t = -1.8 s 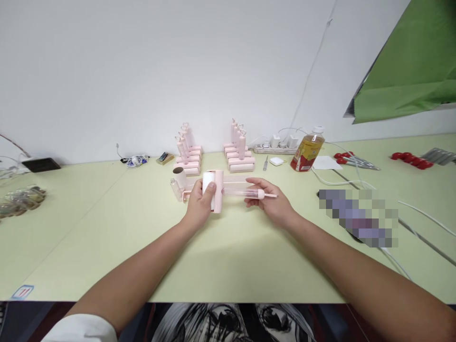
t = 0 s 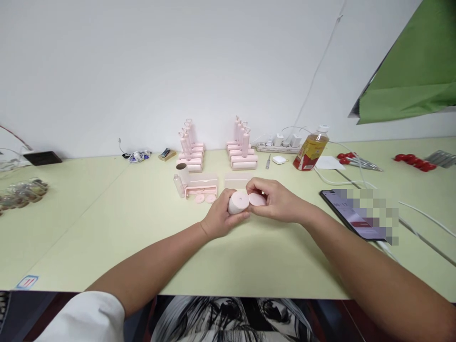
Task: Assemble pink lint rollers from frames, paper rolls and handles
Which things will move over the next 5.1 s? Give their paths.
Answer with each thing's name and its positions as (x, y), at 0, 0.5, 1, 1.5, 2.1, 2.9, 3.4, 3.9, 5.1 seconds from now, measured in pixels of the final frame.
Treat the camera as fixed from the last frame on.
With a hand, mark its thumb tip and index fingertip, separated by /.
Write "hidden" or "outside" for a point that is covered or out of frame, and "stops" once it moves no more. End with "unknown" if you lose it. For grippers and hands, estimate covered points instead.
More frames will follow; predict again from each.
white paper roll: (237, 203) (227, 205) hidden hidden hidden hidden (228, 205) stops
pink roller frame: (256, 199) (253, 204) (256, 199) (240, 193) (242, 196) (233, 189) (227, 186) (238, 189) (237, 193)
translucent pink handle tube: hidden hidden hidden (243, 201) (246, 204) (239, 199) (254, 209) stops
round pink end cap: hidden hidden (147, 246) (147, 246) (147, 246) (147, 246) (147, 246) (147, 246) (188, 223)
left hand: (247, 212)/(239, 195) (232, 211)/(232, 198) (252, 213)/(252, 204) (241, 202)/(240, 201) (239, 200)/(238, 195) (235, 197)/(233, 196) (231, 197)/(224, 189) (233, 194)/(235, 184) (190, 228)/(193, 225)
right hand: (253, 207)/(253, 199) (258, 189)/(259, 186) (253, 198)/(257, 185) (244, 208)/(240, 204) (242, 204)/(237, 199) (247, 205)/(243, 200) (248, 204)/(244, 191) (251, 192)/(246, 185) (240, 212)/(228, 203)

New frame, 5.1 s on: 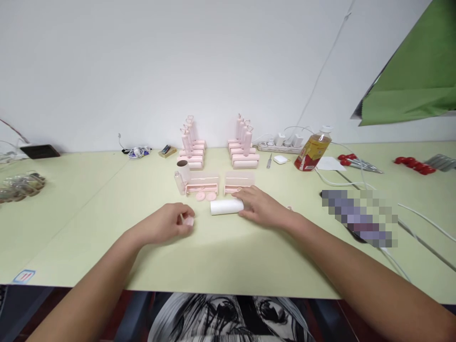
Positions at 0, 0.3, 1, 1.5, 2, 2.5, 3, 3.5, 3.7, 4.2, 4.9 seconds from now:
white paper roll: (227, 206) (247, 178) (237, 189) (232, 189) (234, 189) (223, 180) (225, 183) (225, 183) (228, 187) (272, 168) (263, 173)
round pink end cap: (188, 220) (209, 207) (233, 203) (233, 203) (233, 203) (233, 203) (233, 203) (233, 203) (233, 203) (236, 199) (235, 198)
round pink end cap: hidden hidden hidden hidden (252, 195) (253, 185) (247, 197) stops
left hand: (190, 226)/(193, 223) (213, 212)/(216, 204) (228, 177)/(224, 178) (228, 178)/(224, 179) (229, 179)/(224, 181) (217, 171)/(215, 179) (218, 172)/(215, 176) (219, 173)/(215, 176) (224, 178)/(219, 177) (239, 203)/(238, 197) (237, 211)/(237, 207)
right hand: (240, 211)/(229, 201) (259, 188)/(255, 176) (250, 196)/(246, 184) (250, 197)/(242, 186) (249, 198)/(243, 187) (253, 188)/(250, 186) (243, 197)/(242, 200) (245, 197)/(249, 208) (250, 189)/(244, 189) (264, 175)/(268, 169) (262, 181)/(268, 177)

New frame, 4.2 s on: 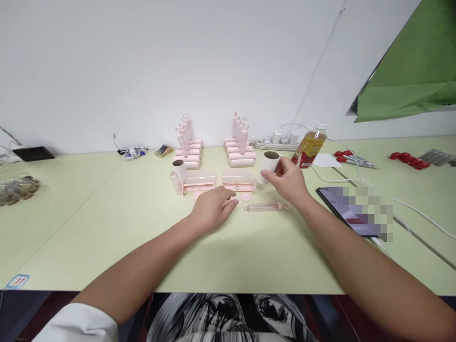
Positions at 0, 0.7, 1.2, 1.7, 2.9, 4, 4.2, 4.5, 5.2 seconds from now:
white paper roll: (269, 166) (261, 171) (256, 169) stops
translucent pink handle tube: (261, 207) (261, 207) (261, 207) (261, 207) (246, 208) (237, 206) (237, 204) (218, 184) (232, 192)
pink handle cap with loop: (282, 205) (282, 205) hidden hidden hidden (241, 205) (243, 202) (268, 180) (264, 181)
left hand: (236, 201)/(235, 196) (235, 209)/(235, 205) (229, 201)/(231, 201) (226, 197)/(225, 203) (247, 214)/(240, 206) (242, 211)/(234, 206) (246, 210)/(239, 206) (226, 182)/(221, 186) (231, 191)/(223, 189)
right hand: (260, 174)/(265, 167) (259, 179)/(265, 175) (251, 192)/(263, 197) (254, 195)/(263, 198) (247, 215)/(249, 213) (239, 201)/(251, 214) (242, 198)/(254, 212) (265, 177)/(276, 193) (263, 179)/(267, 184)

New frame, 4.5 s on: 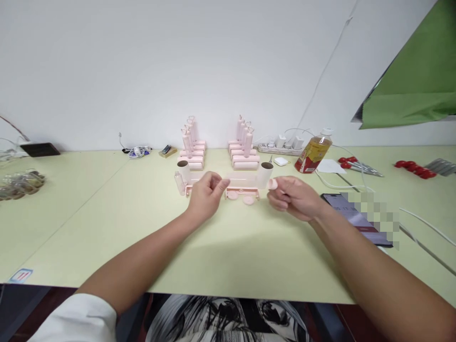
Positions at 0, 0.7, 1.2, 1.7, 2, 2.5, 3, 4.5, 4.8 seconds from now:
white paper roll: (264, 175) (264, 175) (264, 175) (264, 175) (264, 175) (264, 175) (264, 175) (264, 175) (278, 170)
translucent pink handle tube: (222, 186) (235, 195) (258, 184) (266, 177) (264, 178) (269, 187) stops
left hand: (231, 184)/(225, 188) (235, 193)/(227, 191) (245, 200)/(238, 193) (246, 216)/(245, 219) (246, 216)/(245, 220) (246, 218)/(245, 222) (245, 218)/(245, 222) (244, 225)/(246, 222) (244, 225)/(246, 223)
right hand: (270, 181)/(281, 197) (266, 183)/(270, 188) (266, 180)/(266, 176) (261, 177)/(264, 175) (261, 177)/(263, 175) (273, 180)/(269, 177) (271, 185)/(267, 179) (270, 179)/(265, 161) (273, 172)/(273, 168)

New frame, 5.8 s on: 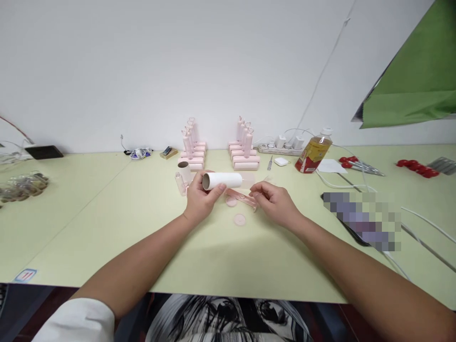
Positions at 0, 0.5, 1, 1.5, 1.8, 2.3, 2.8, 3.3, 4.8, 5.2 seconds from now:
white paper roll: (222, 181) (222, 189) (224, 203) (230, 212) (230, 212) (225, 203) (224, 208) (215, 206) (232, 204) (232, 212)
round pink end cap: (232, 201) hidden hidden hidden hidden hidden hidden hidden (246, 195) (240, 200)
round pink end cap: (239, 219) (243, 218) (247, 217) (240, 205) (238, 206) (233, 194) (229, 199) (213, 188) hidden hidden
left hand: (225, 185)/(215, 178) (221, 179)/(215, 180) (233, 211)/(231, 202) (239, 222)/(241, 203) (240, 221)/(242, 200) (235, 211)/(234, 196) (235, 211)/(233, 193) (217, 192)/(217, 188) (235, 215)/(234, 206) (238, 225)/(237, 214)
right hand: (254, 193)/(251, 193) (241, 224)/(235, 224) (248, 220)/(242, 218) (244, 206)/(232, 195) (240, 210)/(230, 192) (243, 210)/(245, 180) (241, 223)/(235, 194) (236, 223)/(231, 214) (250, 200)/(251, 197) (246, 208)/(244, 202)

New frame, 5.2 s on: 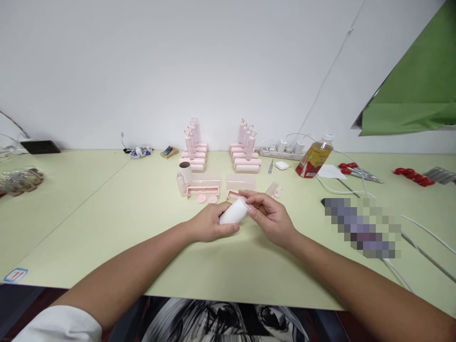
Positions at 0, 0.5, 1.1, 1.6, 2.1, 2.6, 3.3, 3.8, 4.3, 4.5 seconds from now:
white paper roll: (233, 214) (228, 215) (221, 206) (220, 207) (225, 213) (231, 214) (227, 210) (232, 219) stops
pink roller frame: (239, 196) (239, 196) (242, 201) (246, 189) (244, 227) (244, 225) (235, 225) (242, 228) (243, 230) (244, 226)
round pink end cap: (243, 202) (234, 201) (221, 189) (221, 188) (226, 193) (235, 195) (238, 202) (243, 215) hidden hidden
left hand: (239, 228)/(238, 217) (237, 226)/(235, 191) (230, 205)/(221, 187) (227, 197)/(220, 190) (232, 200)/(225, 195) (240, 214)/(234, 196) (228, 223)/(239, 197) (241, 229)/(251, 213) (239, 233)/(248, 212) (239, 233)/(247, 213)
right hand: (249, 210)/(246, 204) (247, 216)/(243, 197) (256, 216)/(252, 213) (260, 195)/(258, 181) (246, 202)/(238, 199) (244, 201)/(239, 198) (244, 212)/(240, 204) (241, 209)/(238, 217) (242, 217)/(243, 217) (241, 219)/(245, 216)

